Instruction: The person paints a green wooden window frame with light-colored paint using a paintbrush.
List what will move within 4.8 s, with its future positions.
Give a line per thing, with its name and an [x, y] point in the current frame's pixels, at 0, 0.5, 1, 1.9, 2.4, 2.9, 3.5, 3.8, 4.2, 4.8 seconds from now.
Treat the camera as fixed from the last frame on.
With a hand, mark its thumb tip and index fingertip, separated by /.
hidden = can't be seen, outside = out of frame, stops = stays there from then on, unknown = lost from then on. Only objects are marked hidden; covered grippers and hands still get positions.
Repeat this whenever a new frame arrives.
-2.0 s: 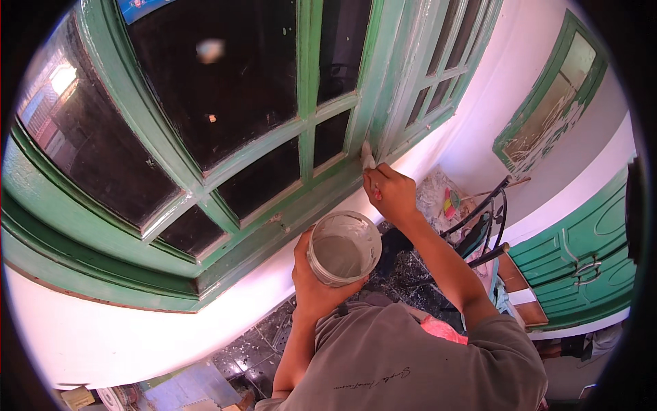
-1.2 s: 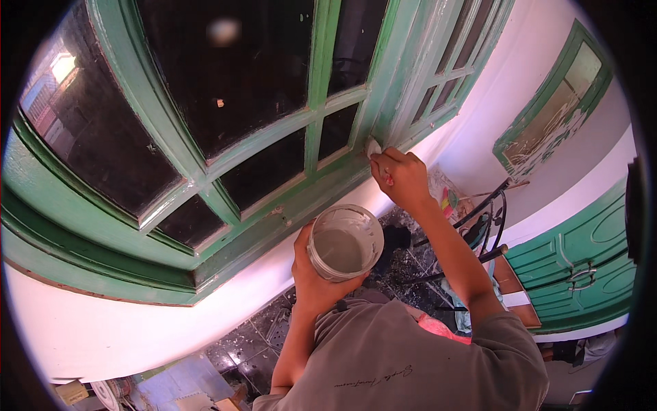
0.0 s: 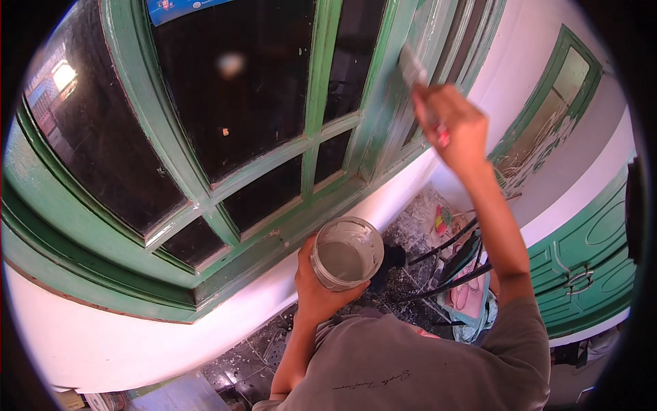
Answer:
clear plastic paint jar: [345, 256] [344, 261] [342, 260] [338, 253] [339, 252] [344, 254] [352, 247] [351, 244] [354, 244] [360, 247]
paintbrush with red-tipped handle: [422, 90] [376, 174] [414, 105] [416, 61] outside hidden outside hidden hidden hidden
right hand: [416, 101]/[419, 98] [373, 175]/[374, 173] [411, 109]/[408, 99] [414, 55]/[421, 59] unknown

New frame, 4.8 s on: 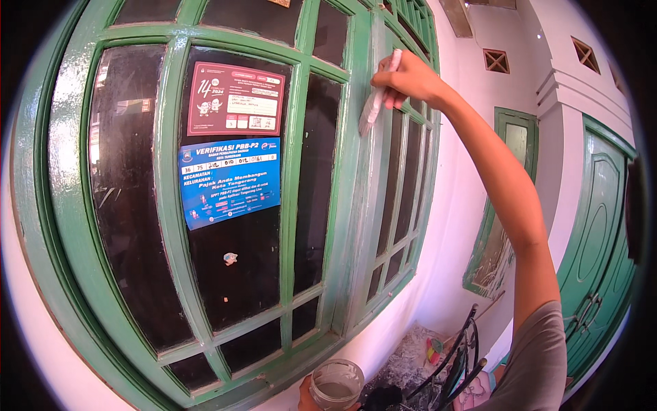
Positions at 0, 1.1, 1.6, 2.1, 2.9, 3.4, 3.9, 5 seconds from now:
clear plastic paint jar: [337, 384] [337, 387] [336, 397] [337, 399] [330, 397] [328, 398] [328, 398] outside
paintbrush with red-tipped handle: [379, 92] [384, 96] [353, 270] [344, 333] [354, 264] [368, 154] hidden [340, 324]
left hand: [355, 397]/[308, 366] [354, 398]/[310, 367] outside/[308, 387] outside/[309, 389] outside/[301, 387] outside/[299, 388] outside/[299, 388] outside/[283, 401]
right hand: [377, 78]/[384, 85] [378, 95]/[387, 96] [351, 278]/[358, 278] [340, 334]/[346, 333] [354, 262]/[353, 259] [368, 127]/[371, 128] [371, 76]/[380, 77] [337, 358]/[338, 340]

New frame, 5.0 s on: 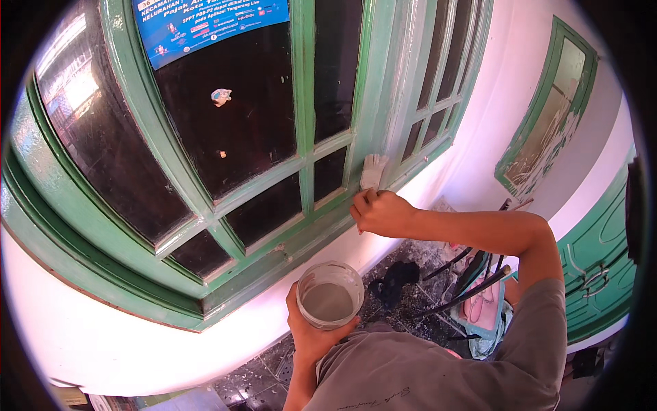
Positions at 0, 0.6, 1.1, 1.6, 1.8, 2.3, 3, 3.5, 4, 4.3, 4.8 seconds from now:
clear plastic paint jar: [330, 295] [330, 296] [338, 289] [356, 282] [357, 277] [389, 265] [407, 251] [406, 259] [414, 266] stops
paintbrush with red-tipped handle: [370, 185] [361, 219] [411, 101] [430, 32] [436, 6] [415, 167] [410, 155] [405, 146] [400, 209] [410, 169] [412, 144]
left hand: [357, 318]/[300, 280] [358, 319]/[304, 279] [362, 313]/[310, 273] [378, 305]/[328, 265] [384, 299]/[330, 263] [420, 280]/[362, 262] [435, 262]/[383, 248] [435, 268]/[384, 256] [442, 273]/[392, 264] stops
right hand: [363, 227]/[365, 204] [360, 242]/[360, 227] [415, 105]/[408, 103] outside [451, 40]/[441, 20] [425, 175]/[422, 170] unknown

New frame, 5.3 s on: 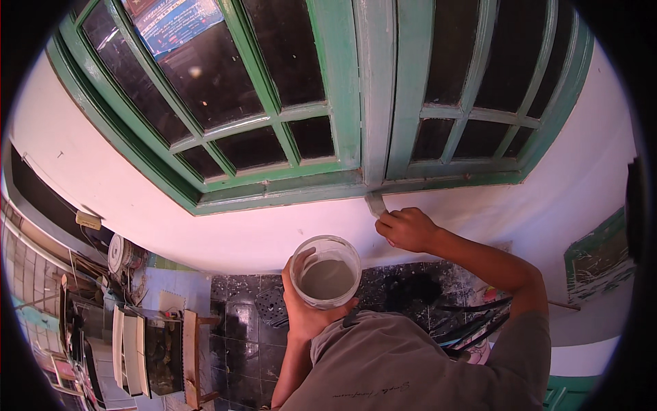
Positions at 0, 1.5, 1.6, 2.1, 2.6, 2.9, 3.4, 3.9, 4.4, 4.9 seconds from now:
clear plastic paint jar: [325, 271] [334, 264] [334, 266] [337, 261] [331, 236] [311, 223] [292, 215] [292, 208] [297, 201] [297, 203]
paintbrush with red-tipped handle: [380, 213] [384, 198] [382, 211] [434, 9] [413, 37] [399, 56] [362, 150] [360, 118] [358, 78] [354, 176]
left hand: [355, 304]/[306, 254] [362, 294]/[311, 244] [360, 295]/[310, 247] [363, 293]/[316, 243] [347, 272]/[307, 218] [325, 258]/[297, 201] [299, 250]/[286, 194] [299, 245]/[287, 187] [307, 238]/[295, 182] [303, 242]/[295, 182]
right hand: [389, 236]/[388, 228] [393, 226]/[390, 216] [391, 221]/[390, 215] [437, 12]/[427, 10] unknown

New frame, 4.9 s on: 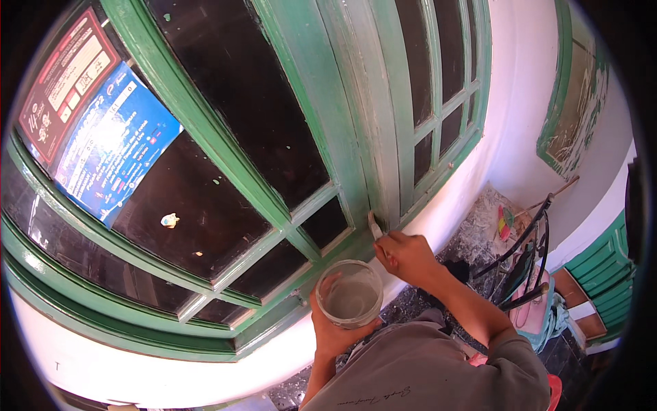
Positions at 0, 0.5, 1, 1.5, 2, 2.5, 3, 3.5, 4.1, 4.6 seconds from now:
clear plastic paint jar: [349, 294] [339, 310] [339, 313] [345, 303] [350, 294] [361, 279] [356, 276] [377, 269] [420, 288] [412, 297]
paintbrush with red-tipped handle: [379, 235] [369, 75] [379, 201] [371, 145] hidden hidden hidden [465, 188] [457, 254] [445, 274]
left hand: [380, 321]/[331, 277] [372, 336]/[322, 294] [368, 339]/[320, 298] [372, 326]/[328, 283] [379, 316]/[333, 276] [383, 306]/[339, 266] [374, 284]/[324, 246] [398, 288]/[339, 265] [419, 302]/[389, 288] [411, 315]/[385, 295]
right hand: [381, 246]/[382, 244] [346, 73]/[364, 71] [381, 215]/[383, 215] [367, 137]/[378, 141] unknown

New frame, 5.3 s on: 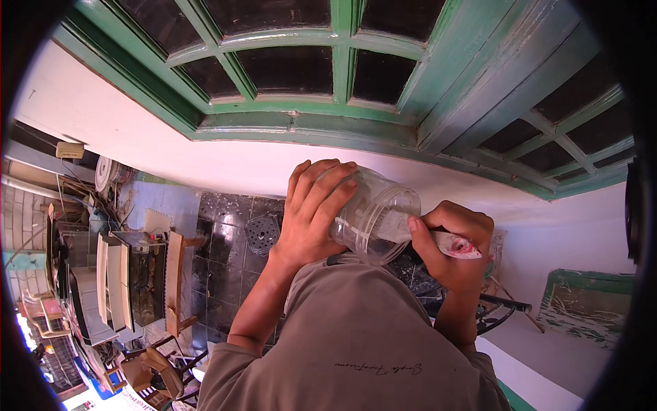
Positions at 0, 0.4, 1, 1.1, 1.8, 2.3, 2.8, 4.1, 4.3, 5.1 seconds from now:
clear plastic paint jar: [372, 214] [369, 211] [357, 193] [359, 193] [365, 183] [369, 145] [356, 141] [350, 141] [350, 140] [334, 140]
paintbrush with red-tipped handle: [417, 232] [411, 232] [421, 210] [418, 209] [420, 203] [585, 119] hidden hidden hidden hidden
left hand: [357, 227]/[355, 184] [353, 224]/[347, 181] [359, 219]/[328, 164] [361, 222]/[328, 162] [369, 218]/[333, 152] [383, 191]/[332, 116] [373, 183]/[321, 112] [370, 183]/[319, 113] [371, 182]/[319, 114] [360, 182]/[298, 116]
right hand: [412, 221]/[425, 233] [407, 227]/[416, 231] [445, 217]/[432, 204] [450, 221]/[434, 206] [432, 223]/[435, 207] [611, 153]/[595, 133] unknown

